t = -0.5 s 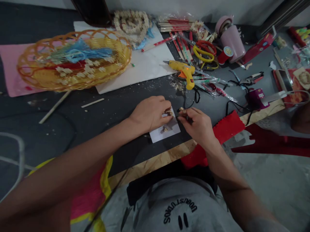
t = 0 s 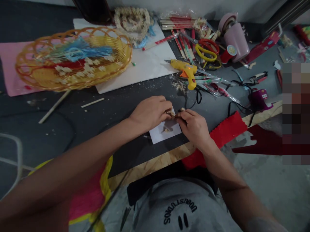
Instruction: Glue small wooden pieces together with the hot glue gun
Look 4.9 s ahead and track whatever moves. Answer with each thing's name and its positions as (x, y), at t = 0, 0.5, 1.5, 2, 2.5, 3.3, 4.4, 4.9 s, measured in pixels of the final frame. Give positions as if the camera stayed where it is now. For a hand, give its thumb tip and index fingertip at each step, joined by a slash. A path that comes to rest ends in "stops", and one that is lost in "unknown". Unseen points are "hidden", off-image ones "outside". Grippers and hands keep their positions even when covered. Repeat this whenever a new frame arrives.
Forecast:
small white paper square with glued wooden pieces: (164, 128) (164, 128) (164, 128) (164, 127) (160, 125) (160, 122) (163, 128) (164, 127)
small thin metal craft tool: (179, 114) (178, 115) (177, 115) (189, 117) (200, 125) hidden (174, 113) (173, 114)
left hand: (168, 115)/(167, 114) (167, 114)/(168, 112) (166, 114)/(167, 113) (167, 115)/(168, 111) (162, 114)/(166, 103) (152, 147)/(153, 133) (145, 129)/(156, 125) (154, 123)/(161, 111)
right hand: (178, 118)/(175, 120) (177, 120)/(175, 117) (177, 119)/(175, 117) (188, 124)/(187, 125) (195, 126)/(201, 132) (252, 111)/(242, 123) (177, 118)/(168, 114) (174, 116)/(169, 115)

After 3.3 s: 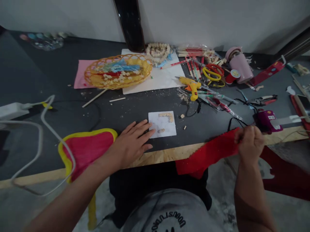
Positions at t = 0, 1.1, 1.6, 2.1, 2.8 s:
left hand: (150, 144)/(154, 132) (148, 125)/(158, 124) (156, 123)/(164, 115) (157, 122)/(164, 117) (156, 122)/(164, 118)
right hand: (249, 126)/(240, 137) (176, 122)/(169, 117) (174, 120)/(170, 119) (173, 120)/(170, 122) (173, 120)/(170, 123)

